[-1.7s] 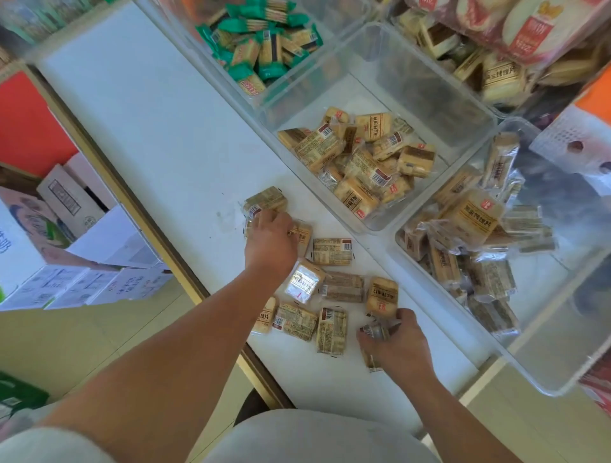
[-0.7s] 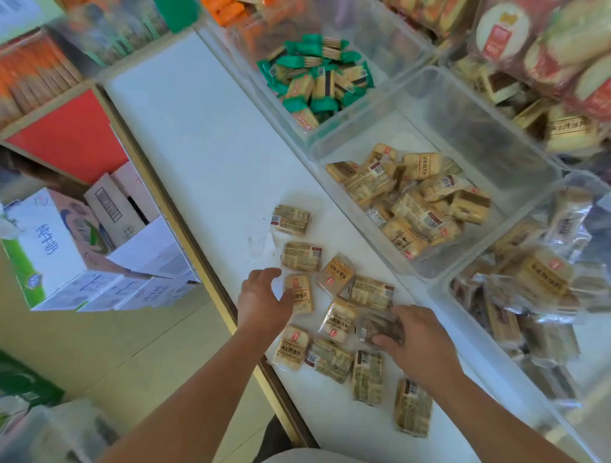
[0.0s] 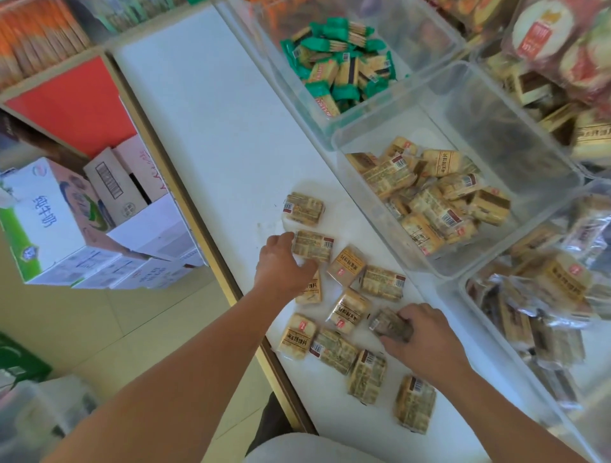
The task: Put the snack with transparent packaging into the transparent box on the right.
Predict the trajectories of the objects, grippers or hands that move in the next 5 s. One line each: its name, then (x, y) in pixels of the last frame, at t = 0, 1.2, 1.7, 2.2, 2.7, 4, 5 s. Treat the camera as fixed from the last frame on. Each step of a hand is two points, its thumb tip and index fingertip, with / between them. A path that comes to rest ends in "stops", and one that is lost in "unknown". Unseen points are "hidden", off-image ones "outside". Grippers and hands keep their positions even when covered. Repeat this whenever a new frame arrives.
clear-wrapped brown snack: (391, 325) (499, 322) outside hidden hidden hidden hidden
clear-wrapped tan snack: (431, 349) (431, 349) (431, 349) (431, 349) (431, 349) (431, 349) (441, 339)
clear-wrapped tan snack: (298, 336) (298, 336) (298, 336) (298, 336) (298, 336) (314, 345) (349, 362)
clear-wrapped tan snack: (335, 350) (427, 306) (475, 203) hidden hidden hidden hidden
clear-wrapped tan snack: (367, 376) (367, 376) (367, 376) (367, 376) (371, 375) (351, 361) (368, 375)
clear-wrapped tan snack: (415, 403) (415, 403) (415, 403) (415, 403) (409, 402) (373, 395) (422, 372)
left hand: (312, 258)/(290, 233) (427, 311)/(421, 301) (478, 201)/(462, 208) (397, 298)/(400, 295) (377, 394)/(348, 356) (318, 354)/(304, 334) (375, 383)/(347, 353)
right hand: (378, 340)/(394, 323) (489, 347)/(525, 325) outside (550, 346)/(550, 334) (403, 410)/(434, 403) (380, 378)/(397, 379) (418, 356)/(465, 330)

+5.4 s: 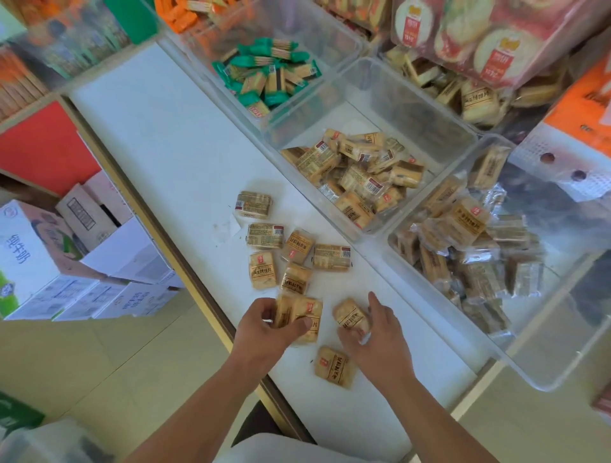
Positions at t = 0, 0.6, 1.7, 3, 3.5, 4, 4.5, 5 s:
clear-wrapped brown snack: (298, 246) (298, 246) (298, 246) (298, 246) (306, 246) (363, 235) (545, 222) hidden
clear-wrapped tan snack: (331, 257) (331, 257) (331, 257) (329, 272) (328, 278) stops
clear-wrapped tan snack: (351, 317) (354, 318) (516, 161) hidden hidden hidden hidden hidden
clear-wrapped tan snack: (284, 311) (267, 332) (396, 163) hidden hidden hidden hidden hidden
clear-wrapped tan snack: (306, 318) (290, 337) (420, 171) hidden hidden hidden hidden hidden
clear-wrapped tan snack: (334, 367) (342, 350) (499, 178) hidden hidden hidden hidden hidden
clear-wrapped brown snack: hidden hidden hidden (443, 224) (443, 224) (443, 224) (443, 224) (476, 231)
left hand: (309, 321)/(287, 307) (294, 338)/(272, 326) (428, 167)/(397, 166) (260, 251)/(244, 249) (307, 257)/(293, 252) (335, 242)/(355, 235) (427, 237)/(440, 214) (441, 253)/(470, 245)
right hand: (337, 331)/(371, 290) (331, 357)/(368, 301) (472, 193)/(526, 150) (311, 276)/(331, 267) (303, 246)/(320, 231) (350, 233)/(363, 235) (551, 224)/(558, 221) (519, 240)/(523, 230)

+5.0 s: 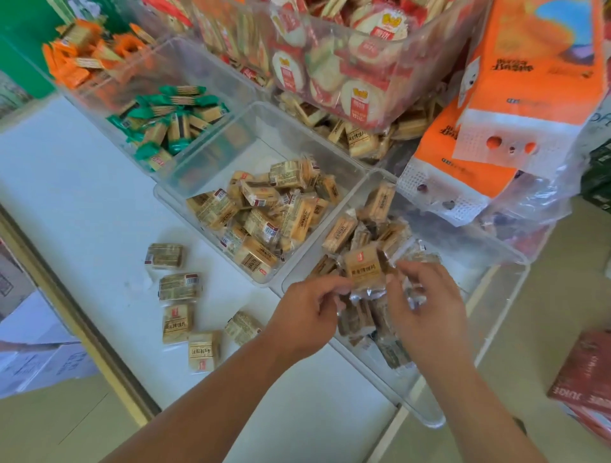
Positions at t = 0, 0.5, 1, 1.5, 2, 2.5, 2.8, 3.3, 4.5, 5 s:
clear-wrapped tan snack: (179, 286) (179, 286) (179, 286) (179, 286) (179, 286) (179, 286) (179, 286) (179, 286) (173, 287) (200, 304)
clear-wrapped tan snack: (243, 327) (243, 327) (243, 327) (243, 327) (243, 327) (243, 327) (242, 328) (215, 325) (166, 281) (185, 314)
clear-wrapped tan snack: (202, 351) (202, 351) (202, 351) (202, 351) (202, 351) (202, 351) (199, 343) (160, 318) (167, 323) (167, 329)
clear-wrapped brown snack: (364, 267) (355, 267) (343, 232) (343, 252) (338, 240) (338, 232) stops
left hand: (328, 296)/(353, 285) (275, 308)/(287, 298) (280, 278)/(289, 270) (309, 269)/(318, 255) (306, 261)/(307, 254) (219, 374)/(223, 364) (209, 353)/(189, 339) (148, 320)/(155, 307) (168, 330)/(159, 319) (161, 341)/(157, 315)
right hand: (390, 279)/(393, 268) (348, 290)/(356, 283) (321, 252)/(341, 214) (345, 287)/(344, 221) (342, 248)/(349, 209) (239, 349)/(239, 329) (234, 339)/(252, 311) (221, 323)/(214, 318) (149, 293)/(164, 286) (167, 332)/(196, 305)

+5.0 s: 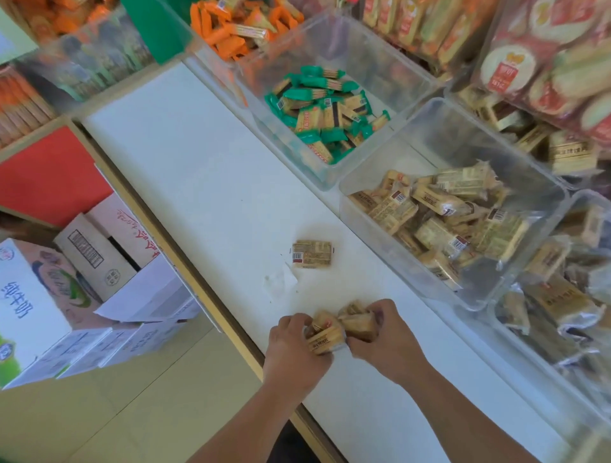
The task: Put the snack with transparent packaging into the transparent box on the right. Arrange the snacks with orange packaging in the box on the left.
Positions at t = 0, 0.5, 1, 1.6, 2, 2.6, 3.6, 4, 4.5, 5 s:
clear-wrapped tan snack: (312, 253) (312, 253) (312, 253) (312, 252) (319, 241) (446, 190) hidden hidden hidden hidden
clear-wrapped tan snack: (353, 312) (397, 314) (447, 179) hidden hidden hidden hidden hidden hidden hidden
clear-wrapped tan snack: (359, 326) (406, 351) (455, 194) hidden hidden hidden hidden hidden hidden hidden
clear-wrapped tan snack: (327, 337) (334, 333) (412, 152) hidden hidden hidden hidden hidden hidden hidden
clear-wrapped tan snack: (321, 327) (321, 327) (400, 158) hidden hidden hidden hidden hidden hidden hidden
clear box of orange snacks: (243, 24) (243, 24) (243, 24) (243, 24) (243, 24) (243, 24) (242, 20) (228, 9) (148, 82) (146, 108)
left hand: (329, 352)/(315, 321) (355, 353)/(331, 331) (415, 154)/(392, 155) (306, 260)/(300, 231) (284, 219)/(294, 219) (354, 219)/(359, 209) (214, 52)/(222, 69) (194, 31)/(190, 37) (134, 125)/(129, 140) (125, 99)/(120, 116)
right hand: (345, 344)/(366, 316) (384, 366)/(419, 310) (433, 196)/(481, 168) (314, 264)/(327, 231) (321, 230)/(320, 252) (457, 181)/(444, 199) (231, 74)/(242, 74) (233, 74)/(232, 72) (162, 104)/(179, 115) (185, 129)/(195, 132)

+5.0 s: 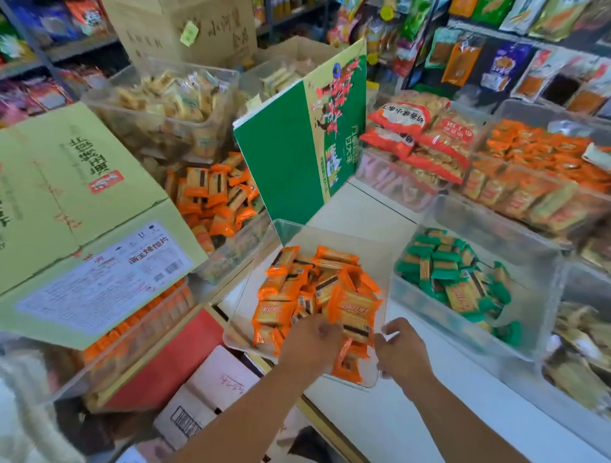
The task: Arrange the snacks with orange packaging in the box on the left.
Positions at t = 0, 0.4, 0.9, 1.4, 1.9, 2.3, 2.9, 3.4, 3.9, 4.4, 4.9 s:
bunch of orange cracker packets: hidden hidden hidden hidden (362, 263) (410, 238) (409, 239) (356, 266) (363, 258) (391, 264) (383, 255)
left hand: (334, 320)/(333, 338) (356, 300)/(355, 309) (364, 266)/(363, 253) (360, 290)/(349, 281) (344, 277)/(328, 280) (365, 276)/(363, 267) (364, 306)/(364, 277) (343, 291)/(345, 263) (369, 279)/(368, 256) (346, 273)/(342, 274) (351, 282)/(336, 273)
right hand: (375, 331)/(385, 333) (381, 354)/(391, 350) (400, 285)/(406, 283) (377, 278)/(379, 266) (369, 280)/(367, 257) (409, 248)/(416, 228) (408, 249)/(414, 227) (365, 269)/(363, 256) (368, 269)/(368, 245) (392, 265)/(403, 248) (383, 257)/(394, 239)

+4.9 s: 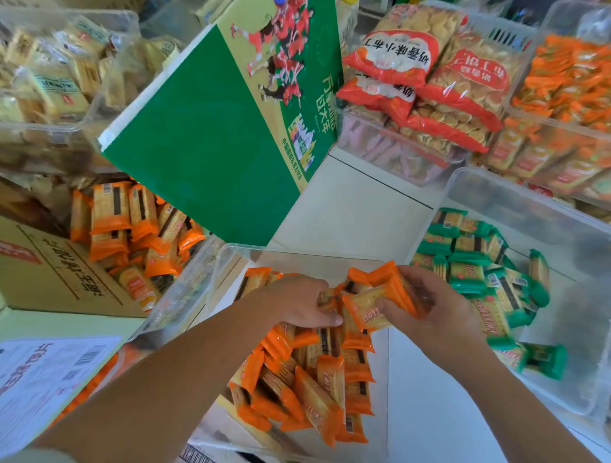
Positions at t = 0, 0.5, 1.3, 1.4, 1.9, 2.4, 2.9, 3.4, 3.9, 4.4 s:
bunch of orange cracker packets: (380, 299) (362, 323) (400, 323) (398, 330) (397, 330) (405, 351) (390, 345) (343, 307) (326, 302) (334, 280)
left hand: (340, 320)/(321, 299) (343, 322)/(327, 296) (354, 333)/(339, 282) (354, 329)/(342, 283) (359, 288)/(347, 286) (367, 346)/(358, 295) (353, 296)/(339, 288) (322, 334)/(330, 292) (326, 322)/(322, 297) (333, 344)/(332, 300)
right hand: (380, 304)/(394, 270) (352, 340)/(351, 300) (400, 334)/(417, 299) (401, 341)/(417, 306) (403, 338)/(417, 303) (416, 359)/(432, 323) (394, 351)/(417, 314) (341, 304)/(362, 263) (344, 298)/(328, 288) (328, 278)/(338, 257)

